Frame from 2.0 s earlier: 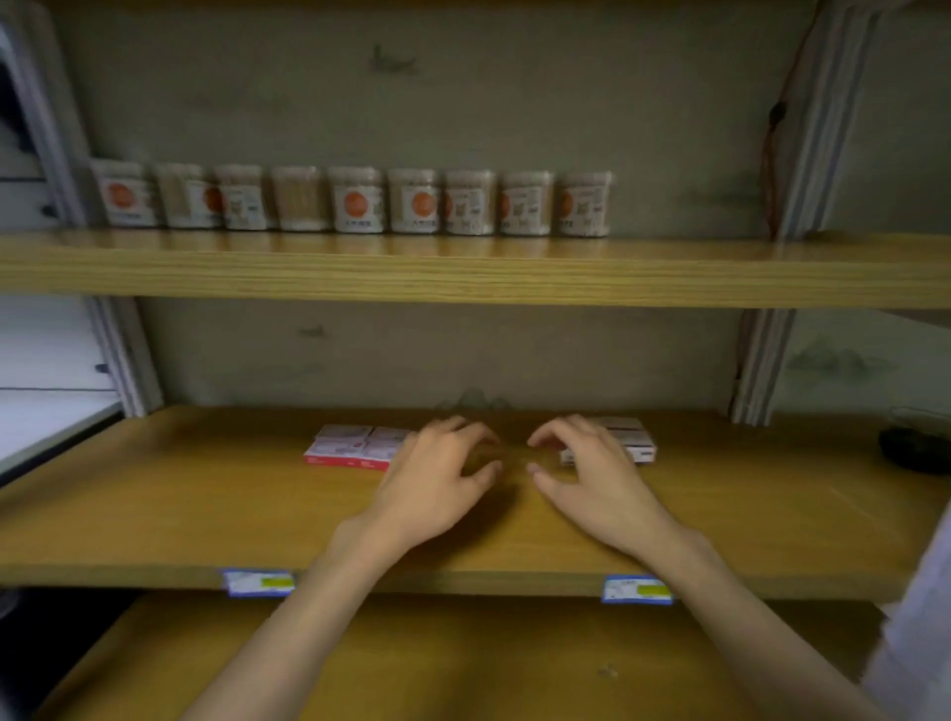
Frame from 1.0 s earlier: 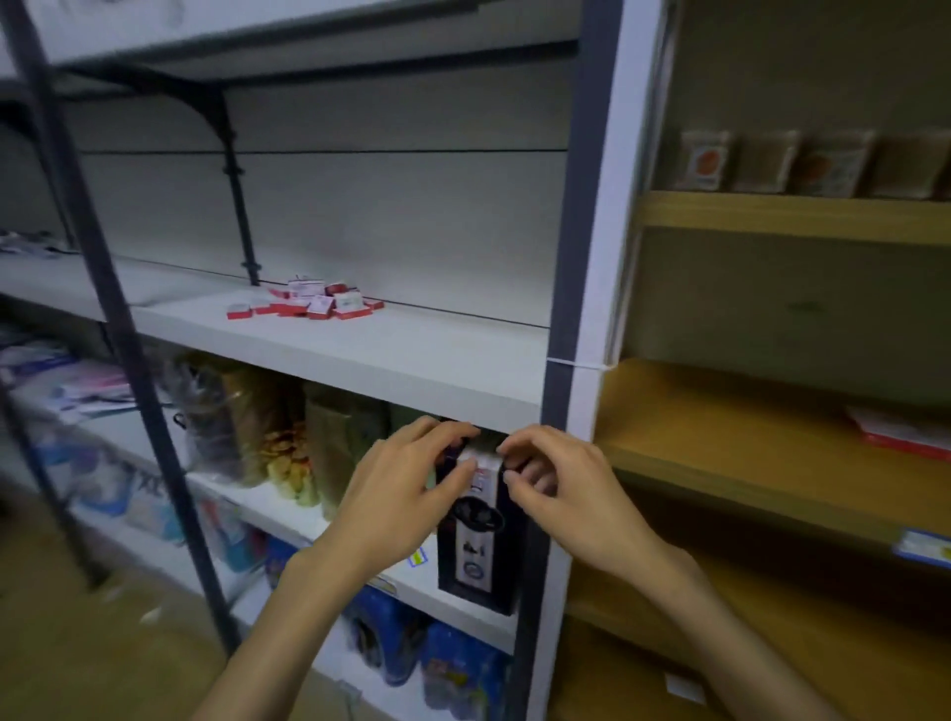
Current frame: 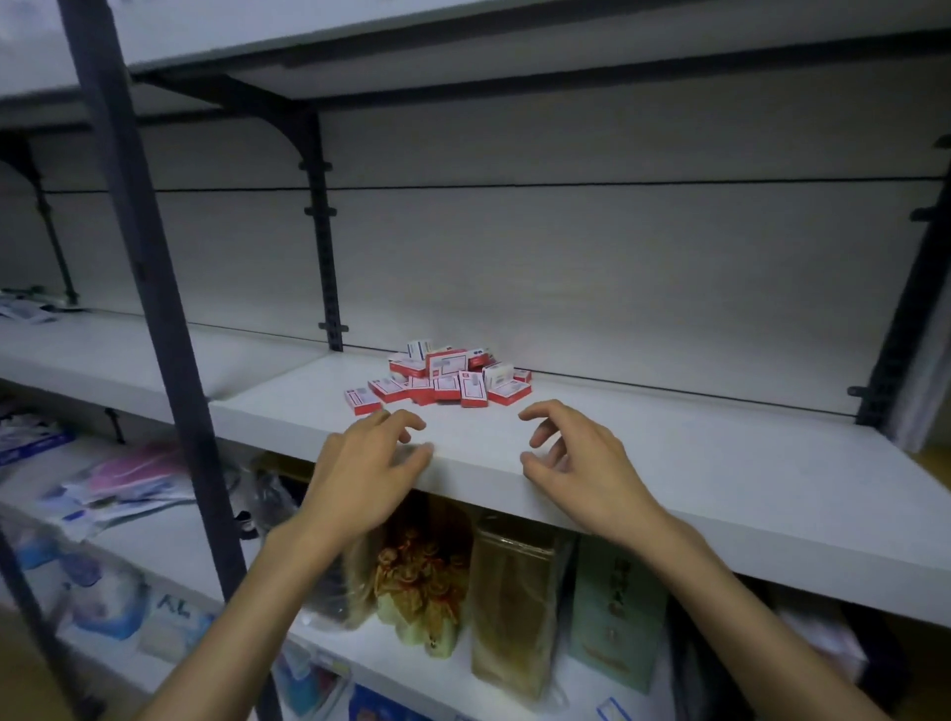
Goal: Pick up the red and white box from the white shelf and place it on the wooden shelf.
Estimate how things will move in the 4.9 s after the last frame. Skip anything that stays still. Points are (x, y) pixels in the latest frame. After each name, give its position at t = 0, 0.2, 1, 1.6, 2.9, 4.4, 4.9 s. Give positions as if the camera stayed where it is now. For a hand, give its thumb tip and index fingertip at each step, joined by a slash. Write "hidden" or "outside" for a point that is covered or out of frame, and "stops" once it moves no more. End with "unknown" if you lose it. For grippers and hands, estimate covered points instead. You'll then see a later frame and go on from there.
red and white staple box: (363, 400) (363, 400) (329, 379) (320, 376) (326, 361) outside outside
red and white staple box: (473, 388) (473, 388) (473, 388) (476, 405) (461, 386) outside outside
left hand: (430, 438)/(424, 420) (368, 399)/(350, 397) (324, 354)/(331, 363) (326, 385)/(330, 360) (343, 370)/(349, 348) outside outside
right hand: (518, 451)/(518, 411) (494, 440)/(496, 404) (448, 407)/(476, 392) (473, 422)/(491, 410) (448, 401)/(482, 378) outside outside

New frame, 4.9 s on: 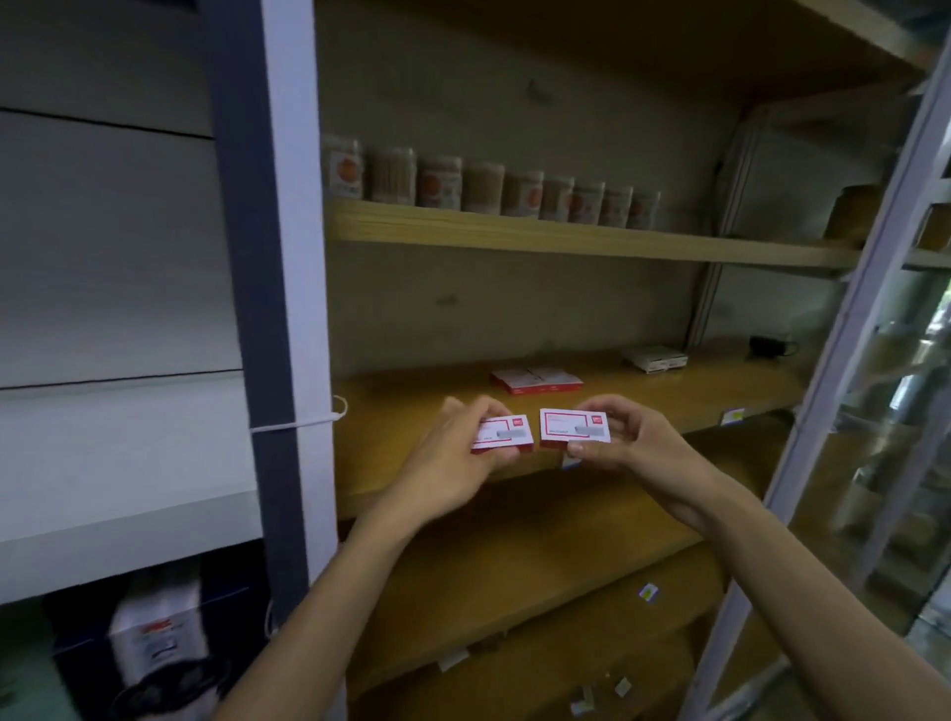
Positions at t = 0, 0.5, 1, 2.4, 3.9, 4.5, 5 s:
red and white staple box: (502, 433) (531, 421) (544, 398) (555, 389) stops
red and white staple box: (575, 427) (593, 398) (586, 389) stops
left hand: (517, 444)/(513, 410) (543, 422)/(523, 402) (553, 403)/(531, 382) (363, 499)/(355, 476) outside outside outside
right hand: (571, 454)/(569, 415) (583, 412)/(582, 391) (577, 399)/(594, 388) (431, 465)/(440, 460) outside outside outside

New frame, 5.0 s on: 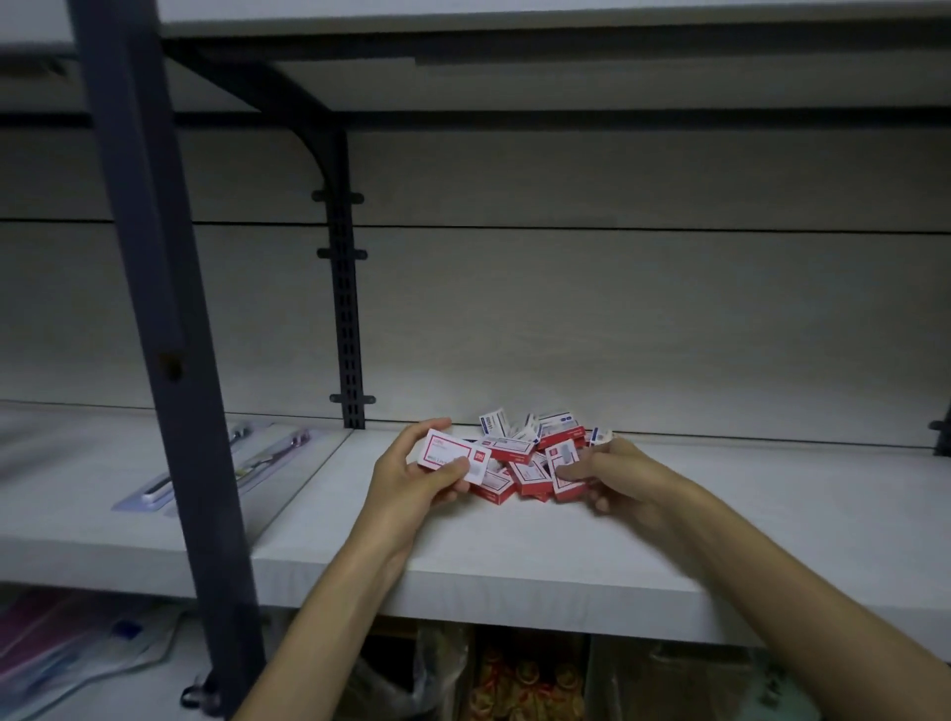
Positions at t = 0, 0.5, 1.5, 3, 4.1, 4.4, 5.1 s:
red and white staple box: (453, 456) (467, 446) outside outside outside outside hidden
red and white staple box: (565, 468) (569, 449) outside outside outside outside hidden
left hand: (468, 464)/(454, 425) (476, 468)/(464, 434) outside outside outside outside outside
right hand: (558, 478)/(566, 480) (557, 457)/(554, 425) outside outside outside outside outside

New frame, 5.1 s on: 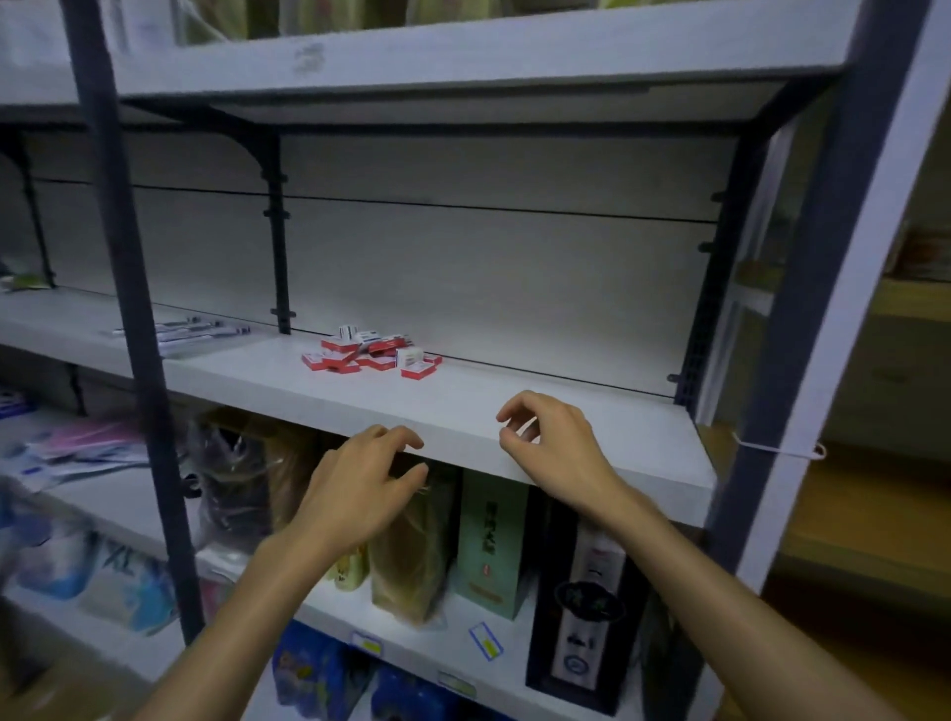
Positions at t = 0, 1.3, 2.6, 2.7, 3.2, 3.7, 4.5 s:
red and white staple box: (318, 360) (318, 360) (278, 344) (278, 345) (282, 342) (317, 348) (630, 510)
red and white staple box: hidden (350, 348) (335, 354) (339, 346) (330, 340) (351, 355) (722, 552)
left hand: (428, 461)/(424, 437) (328, 340)/(338, 324) (282, 362)/(293, 335) (282, 362)/(283, 342) (282, 358)/(290, 337) (313, 365)/(325, 337) (629, 549)/(646, 497)
right hand: (504, 429)/(497, 421) (350, 361)/(352, 355) (330, 361)/(338, 362) (331, 354)/(343, 353) (319, 357)/(335, 340) (339, 369)/(365, 350) (703, 579)/(733, 533)

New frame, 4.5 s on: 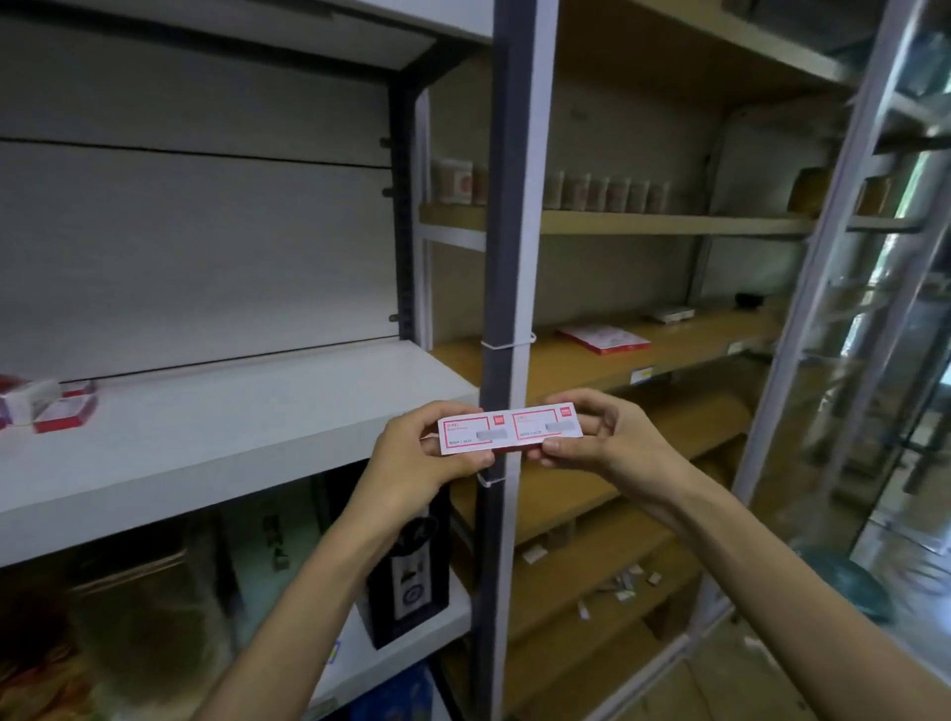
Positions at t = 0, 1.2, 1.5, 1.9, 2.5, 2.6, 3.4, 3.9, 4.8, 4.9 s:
red and white staple box: (475, 431) (620, 358) stops
red and white staple box: (545, 424) (651, 347) stops
left hand: (491, 460)/(483, 414) (629, 356)/(606, 341) (638, 353)/(609, 336) (635, 345)/(618, 335) (527, 398)/(512, 390) (485, 409)/(464, 401) (61, 470)/(45, 444) outside outside outside
right hand: (546, 447)/(541, 408) (653, 353)/(648, 340) (654, 351)/(651, 341) (643, 347)/(638, 339) (529, 392)/(525, 392) (492, 404)/(485, 406) (141, 424)/(125, 424) outside outside outside

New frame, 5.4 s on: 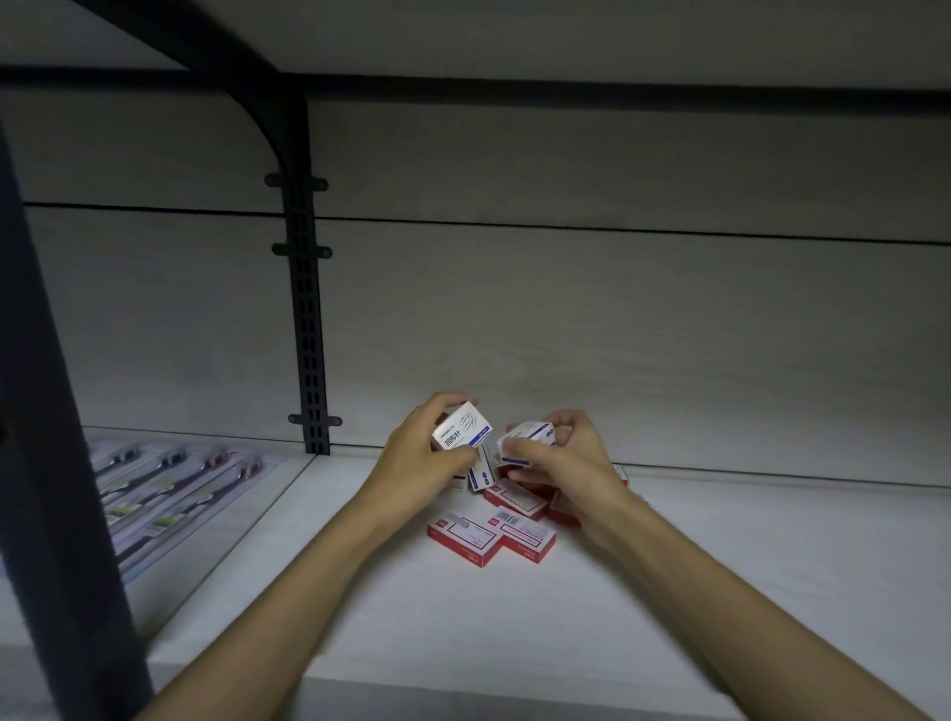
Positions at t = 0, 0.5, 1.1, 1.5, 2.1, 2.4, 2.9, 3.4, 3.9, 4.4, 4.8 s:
blue and white paper clip box: (462, 428) (459, 435) (469, 421) (576, 472) outside outside hidden outside outside outside outside
blue and white paper clip box: (526, 442) (535, 427) (556, 424) (652, 462) outside outside hidden outside outside outside outside
left hand: (472, 451)/(478, 397) (491, 456)/(454, 404) (492, 440)/(482, 416) (595, 522)/(587, 467) outside outside unknown
right hand: (502, 447)/(538, 422) (505, 443)/(528, 409) (534, 457)/(554, 412) (630, 492)/(647, 450) outside outside unknown

